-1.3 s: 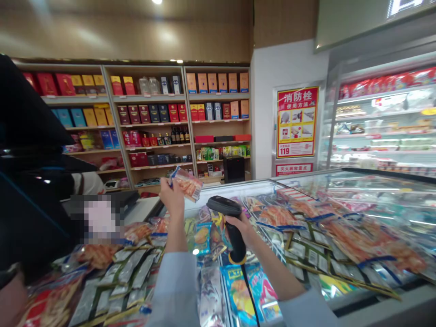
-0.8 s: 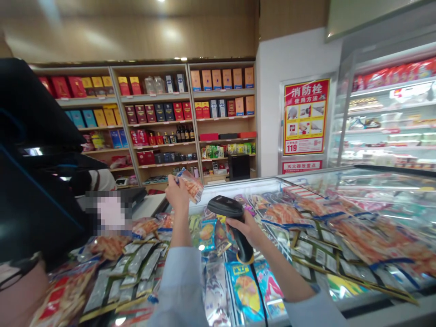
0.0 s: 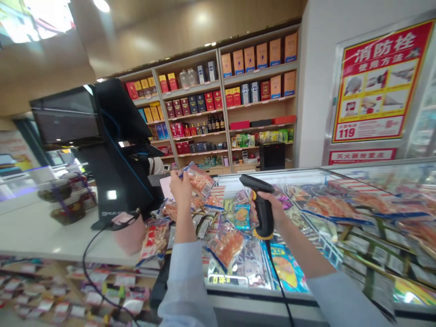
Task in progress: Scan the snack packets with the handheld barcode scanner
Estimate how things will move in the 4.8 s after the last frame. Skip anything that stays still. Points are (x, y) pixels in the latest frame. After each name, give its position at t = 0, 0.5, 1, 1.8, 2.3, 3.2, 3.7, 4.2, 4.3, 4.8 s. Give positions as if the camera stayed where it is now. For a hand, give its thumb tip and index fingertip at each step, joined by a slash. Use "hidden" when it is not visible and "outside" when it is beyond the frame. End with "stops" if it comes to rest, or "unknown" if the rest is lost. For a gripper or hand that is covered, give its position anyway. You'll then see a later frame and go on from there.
black and yellow barcode scanner: (262, 205) (239, 218) (246, 216) (250, 209) (365, 193) outside (368, 199) (365, 212) (365, 211) (389, 206)
orange snack packet with blue trim: (199, 180) (192, 206) (187, 206) (188, 204) stops
orange snack packet with blue trim: (331, 208) (331, 208) (331, 208) (331, 208) (330, 208) (328, 208) (293, 188) (277, 189) (278, 188) (275, 179)
left hand: (185, 174)/(183, 175) (188, 198)/(184, 199) (187, 199)/(181, 199) (193, 198)/(190, 197) (262, 185)/(257, 177) (337, 218)/(322, 214) (290, 200)/(285, 190) (272, 197)/(268, 186) (273, 197)/(269, 187) (272, 193)/(266, 182)
right hand: (258, 194)/(253, 200) (239, 206)/(234, 213) (247, 205)/(241, 209) (253, 200)/(247, 203) (375, 181)/(354, 185) outside/(430, 228) (363, 189)/(357, 194) (354, 199)/(353, 202) (354, 199)/(353, 202) (380, 191)/(364, 195)

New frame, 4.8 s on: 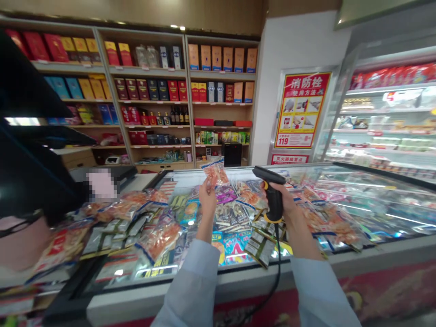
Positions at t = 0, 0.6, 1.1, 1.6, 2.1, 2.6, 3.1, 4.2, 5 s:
black and yellow barcode scanner: (272, 193) (190, 205) (188, 218) (192, 219) (271, 255) (301, 279) (272, 261) (236, 255) (202, 180)
orange snack packet with blue trim: (216, 174) (105, 200) (107, 215) (110, 211) (132, 204) stops
green and silver snack packet: (260, 248) (260, 248) (260, 248) (260, 248) (260, 248) (258, 239) (226, 200) (214, 187) (131, 174)
left hand: (211, 187)/(208, 177) (96, 206)/(79, 199) (108, 225)/(89, 217) (110, 225)/(88, 217) (144, 230)/(132, 212) (262, 249)/(247, 237) (227, 205)/(225, 194) (217, 197)/(213, 184) (140, 187)/(131, 171)
right hand: (269, 183)/(263, 186) (190, 195)/(184, 198) (187, 207)/(181, 212) (192, 208)/(187, 212) (270, 240)/(263, 241) (299, 259)/(294, 261) (270, 241)/(266, 246) (232, 236)/(231, 245) (199, 173)/(198, 179)

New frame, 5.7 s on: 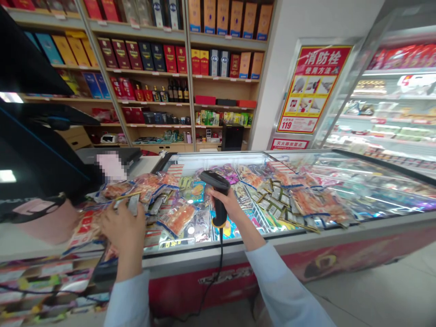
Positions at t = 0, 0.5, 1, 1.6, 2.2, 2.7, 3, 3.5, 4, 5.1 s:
black and yellow barcode scanner: (218, 196) (287, 187) (293, 199) (299, 194) (236, 181) (229, 193) (230, 194) (229, 196) (229, 196) (262, 179)
green and silver snack packet: hidden (270, 195) (267, 198) (255, 190) (200, 166) (192, 167) (192, 166) (166, 165) (136, 187) (136, 187)
left hand: (143, 201)/(132, 196) (231, 181)/(229, 174) (265, 207)/(260, 196) (243, 187)/(238, 189) (201, 179)/(195, 174) (194, 180)/(187, 176) (194, 180)/(188, 177) (167, 176)/(160, 171) (168, 176)/(171, 172) (252, 184)/(239, 177)
right hand: (210, 190)/(212, 196) (284, 179)/(282, 181) (293, 191)/(291, 194) (296, 184)/(294, 187) (234, 172)/(232, 176) (225, 183)/(222, 189) (226, 184)/(224, 191) (226, 186)/(220, 191) (226, 186)/(220, 191) (262, 170)/(257, 173)

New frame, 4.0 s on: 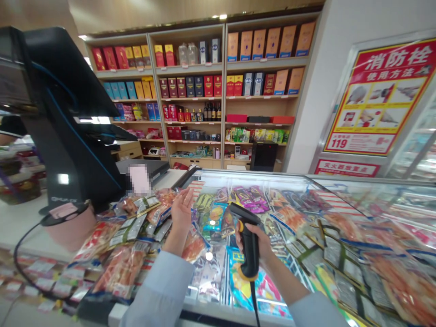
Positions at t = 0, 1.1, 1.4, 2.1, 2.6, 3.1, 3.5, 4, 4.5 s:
black and yellow barcode scanner: (249, 241) (305, 222) (310, 221) (303, 221) (302, 221) (315, 222) (300, 225) (283, 238) (284, 241)
orange snack packet with blue trim: (290, 218) (286, 214) (286, 212) (251, 220) (246, 218) (246, 211) (249, 200) (247, 194) (243, 193)
left hand: (181, 196)/(185, 192) (286, 222)/(268, 208) (290, 225)/(273, 217) (242, 222)/(238, 219) (239, 222)/(232, 219) (241, 218)/(233, 214) (240, 212)/(234, 209) (236, 211)/(234, 208) (235, 211)/(233, 210)
right hand: (246, 224)/(237, 229) (305, 208)/(295, 210) (310, 208)/(300, 210) (303, 209)/(297, 213) (301, 208)/(297, 213) (311, 207)/(311, 215) (297, 211)/(292, 216) (274, 222)/(271, 228) (276, 227)/(272, 233)

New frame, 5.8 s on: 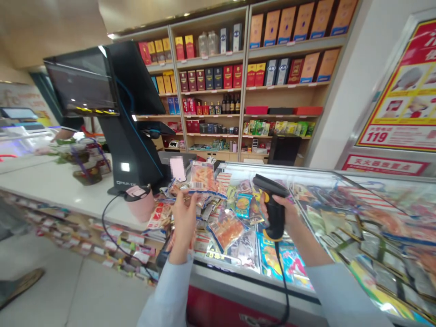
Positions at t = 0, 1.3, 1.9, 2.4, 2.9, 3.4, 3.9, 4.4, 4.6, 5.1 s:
black and yellow barcode scanner: (274, 207) (249, 214) (361, 223) outside outside outside outside (343, 215) (310, 214) (308, 222)
orange snack packet with blue trim: (202, 178) (179, 193) stops
green and silver snack packet: hidden hidden hidden (350, 237) (344, 235) (339, 234) (335, 229) (277, 184) (260, 179) (259, 179)
left hand: (197, 193)/(192, 193) (177, 203)/(172, 197) (265, 203)/(253, 185) (337, 224)/(331, 206) (341, 248)/(322, 221) (335, 248)/(321, 230) (327, 243)/(325, 229) (276, 196)/(271, 190) (262, 190)/(257, 188) (259, 190)/(254, 189)
right hand: (272, 198)/(264, 200) (247, 202)/(242, 206) (371, 213)/(351, 212) outside outside outside outside (351, 205)/(334, 205) (312, 202)/(300, 206) (304, 208)/(295, 214)

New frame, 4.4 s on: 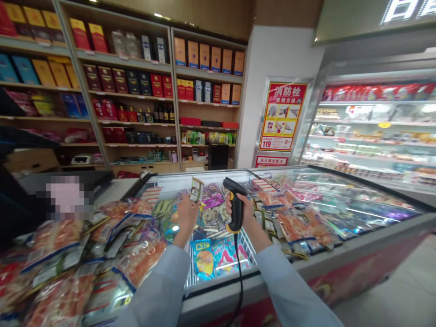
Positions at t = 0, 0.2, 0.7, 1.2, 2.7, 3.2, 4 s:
black and yellow barcode scanner: (236, 204) (219, 210) (218, 218) (219, 219) (220, 217) (201, 213) (170, 236)
green and silver snack packet: (196, 191) (181, 189) (180, 189) (182, 191) (182, 191) (119, 186) (77, 238)
left hand: (198, 202)/(193, 198) (185, 199)/(181, 199) (182, 200)/(178, 201) (184, 200)/(180, 201) (184, 200)/(180, 202) (132, 199)/(118, 202) (86, 242)/(58, 241)
right hand: (238, 195)/(231, 198) (219, 200)/(213, 205) (215, 207)/(211, 213) (215, 209)/(211, 215) (218, 206)/(213, 213) (201, 201)/(195, 207) (169, 222)/(163, 229)

